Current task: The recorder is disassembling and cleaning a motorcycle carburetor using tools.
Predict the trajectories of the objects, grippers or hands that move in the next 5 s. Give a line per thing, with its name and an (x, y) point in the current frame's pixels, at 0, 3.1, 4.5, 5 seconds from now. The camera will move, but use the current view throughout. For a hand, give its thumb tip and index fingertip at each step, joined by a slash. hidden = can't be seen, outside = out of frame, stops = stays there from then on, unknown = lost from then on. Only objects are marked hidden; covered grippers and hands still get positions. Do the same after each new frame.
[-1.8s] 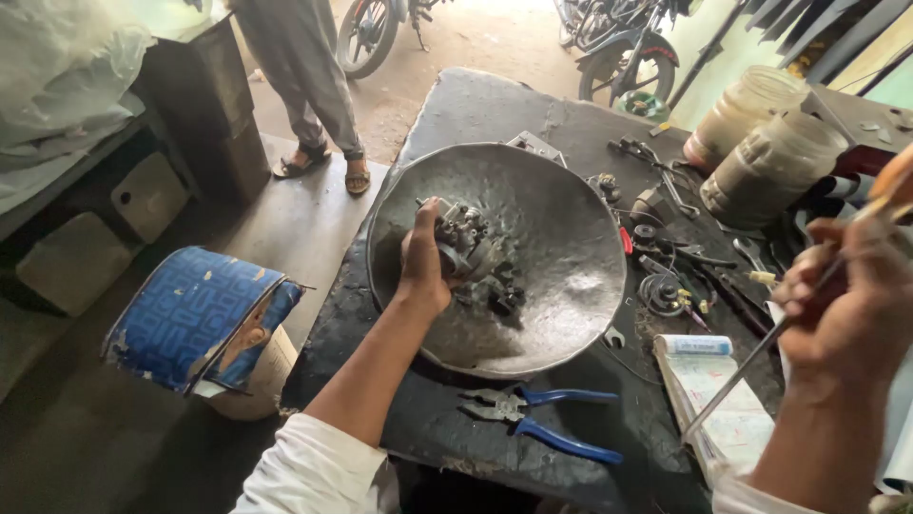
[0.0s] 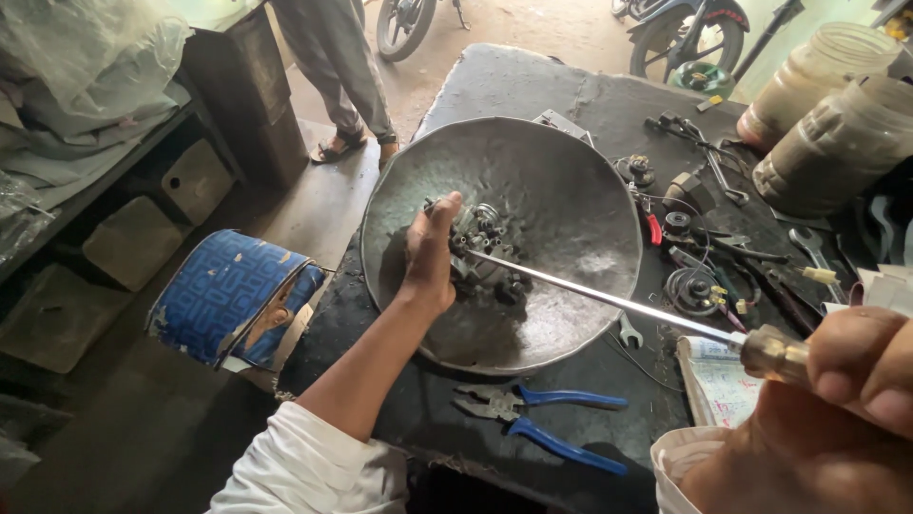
left hand: (450, 200)/(456, 198) (443, 200)/(426, 197) (454, 201)/(450, 201) (434, 196)/(432, 200)

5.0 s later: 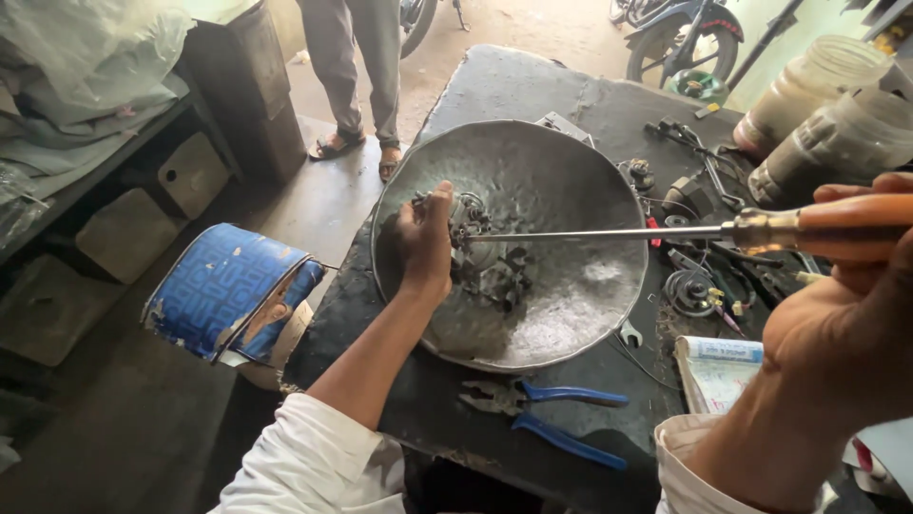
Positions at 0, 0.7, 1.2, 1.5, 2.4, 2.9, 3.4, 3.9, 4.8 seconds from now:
long orange-handled screwdriver: hidden (688, 226) (685, 288) (692, 251) (692, 272) (691, 240) (689, 227) (687, 212) (685, 205)
left hand: (442, 187)/(439, 192) (432, 185)/(428, 189) (453, 193)/(450, 205) (440, 187)/(436, 196) (450, 192)/(444, 203) (439, 187)/(434, 199) (431, 183)/(427, 198) stops

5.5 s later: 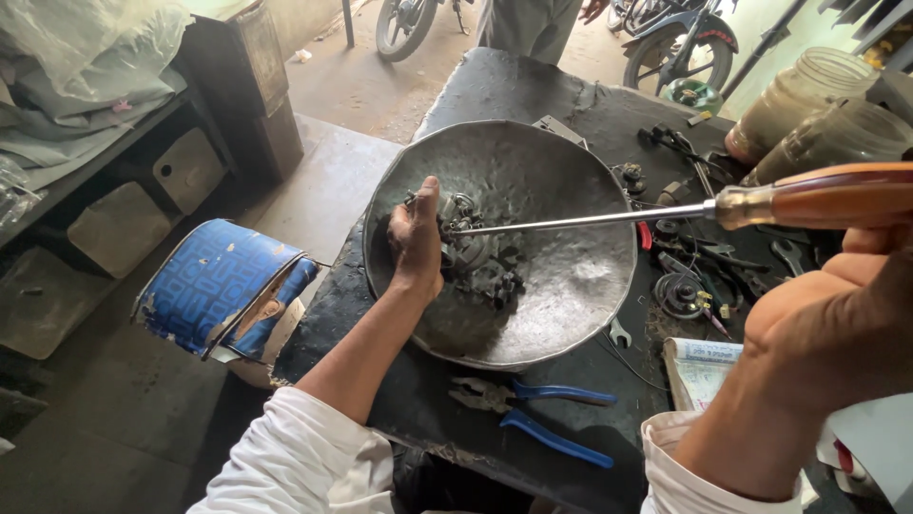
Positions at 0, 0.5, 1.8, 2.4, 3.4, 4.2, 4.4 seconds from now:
long orange-handled screwdriver: (685, 211) (681, 216) (685, 205) (687, 194) (689, 188) (736, 273) (667, 290)
right hand: outside/(863, 203) outside/(870, 206) (903, 207)/(856, 201) (840, 184)/(832, 147) (645, 183)/(641, 187) (716, 194)/(723, 221) (640, 229)/(650, 236)

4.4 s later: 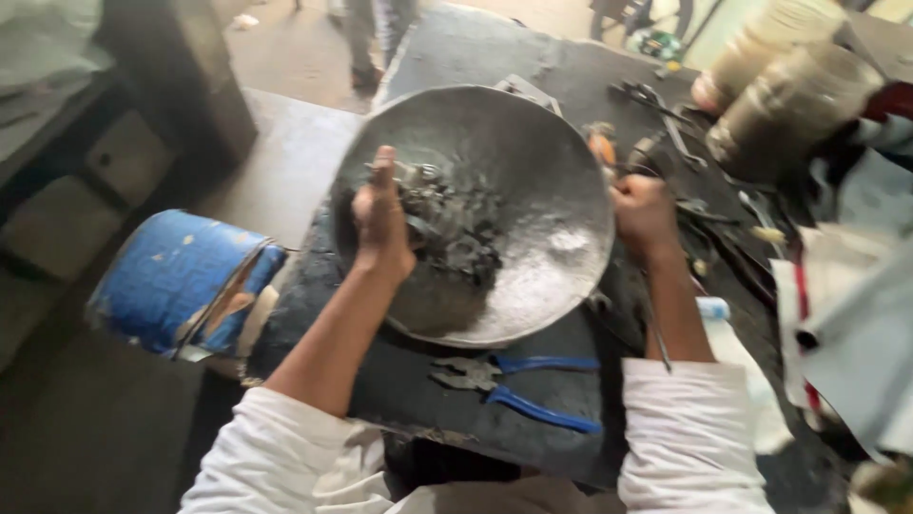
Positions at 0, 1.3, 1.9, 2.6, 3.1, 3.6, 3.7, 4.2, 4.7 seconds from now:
metal carburetor body: (427, 207) (438, 198) (440, 201) (442, 196) (440, 200) (432, 199) (433, 198) (429, 194) (425, 194)
long orange-handled screwdriver: (633, 246) (597, 304) (597, 304) (597, 304) (597, 304) (597, 304) (597, 304) hidden hidden
small metal carburetor cover: hidden hidden hidden hidden hidden (455, 204) (456, 203) (489, 184) (491, 190)
left hand: (383, 151)/(401, 173) (419, 149)/(419, 168) (419, 148)/(418, 168) (423, 150)/(417, 168) (419, 149)/(410, 167) (411, 146)/(404, 163) (410, 145)/(404, 164) (382, 141)/(412, 158) (375, 141)/(402, 157)
right hand: (606, 186)/(615, 192) (453, 213)/(456, 199) (457, 213)/(460, 199) (455, 209)/(462, 199) (465, 207)/(466, 199) (456, 221)/(454, 190) (458, 221)/(457, 189) (510, 184)/(491, 171) (505, 189)/(483, 176)

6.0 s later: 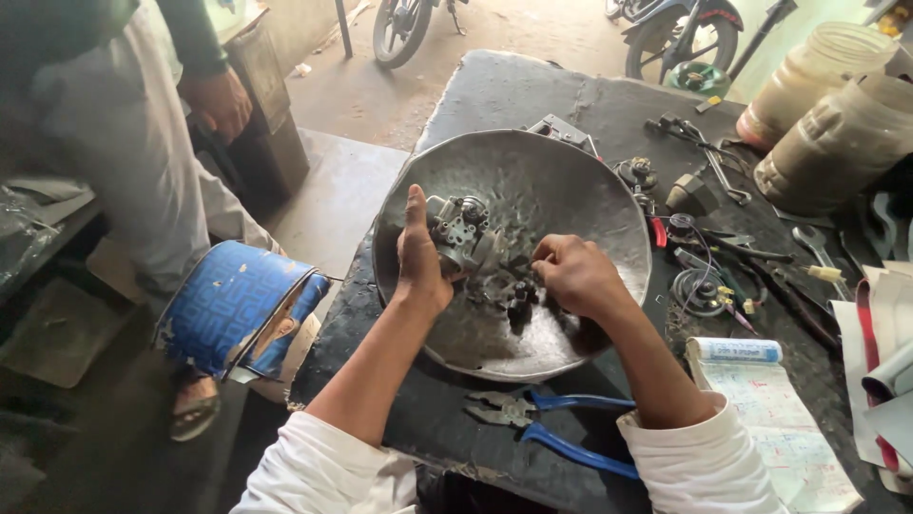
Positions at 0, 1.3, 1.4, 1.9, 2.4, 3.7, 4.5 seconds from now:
metal carburetor body: (459, 236) (471, 240) (472, 239) (472, 242) (478, 244) (477, 240) (495, 276)
long orange-handled screwdriver: hidden (638, 350) (640, 343) (724, 252) (721, 261) (655, 275) (630, 267)
left hand: (411, 187)/(447, 196) (429, 191)/(451, 191) (430, 191)/(453, 192) (432, 191)/(453, 197) (438, 191)/(465, 195) (427, 195)/(462, 205) (465, 202)/(512, 218)
right hand: (536, 260)/(538, 258) (645, 299)/(644, 296) (642, 299)/(651, 288) (710, 243)/(701, 241) (733, 226)/(705, 226) (622, 248)/(635, 289) (582, 257)/(596, 263)

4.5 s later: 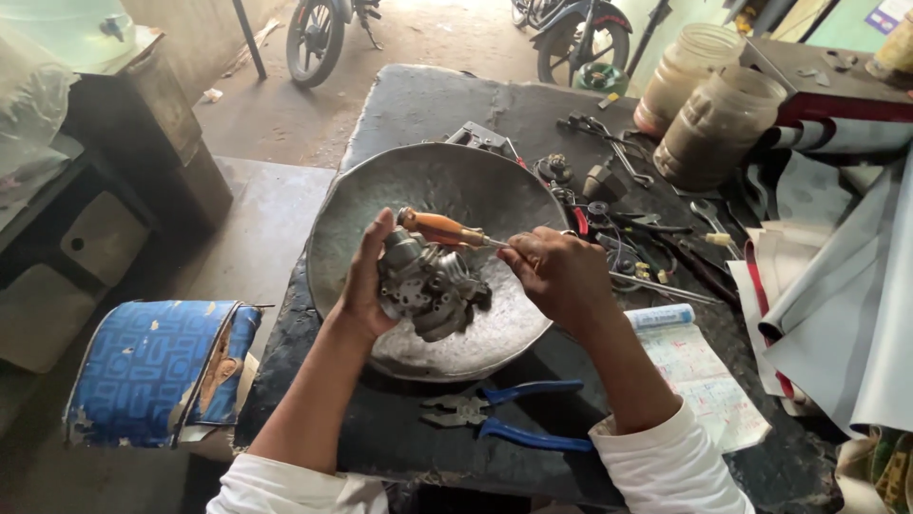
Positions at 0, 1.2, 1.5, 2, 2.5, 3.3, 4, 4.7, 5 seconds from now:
metal carburetor body: (422, 280) (416, 266) (406, 274) (405, 273) (423, 284) (436, 274) (382, 242) (391, 255) (391, 259)
long orange-handled screwdriver: (542, 256) (776, 183) (659, 198) (622, 204) (573, 213) (632, 189) (617, 137) (599, 189) (592, 195)
left hand: (382, 211)/(432, 222) (363, 203)/(420, 204) (351, 208)/(431, 209) (354, 206)/(416, 206) (381, 212)/(429, 216) (394, 212)/(436, 217) (341, 196)/(354, 198) (346, 201)/(365, 210) (349, 203)/(361, 212)
right hand: (500, 252)/(515, 256) (835, 178)/(817, 179) (734, 191)/(725, 190) (721, 189)/(709, 187) (654, 191)/(638, 192) (543, 215)/(555, 187) (695, 211)/(715, 181) (760, 177)/(720, 174) (750, 177)/(732, 162)

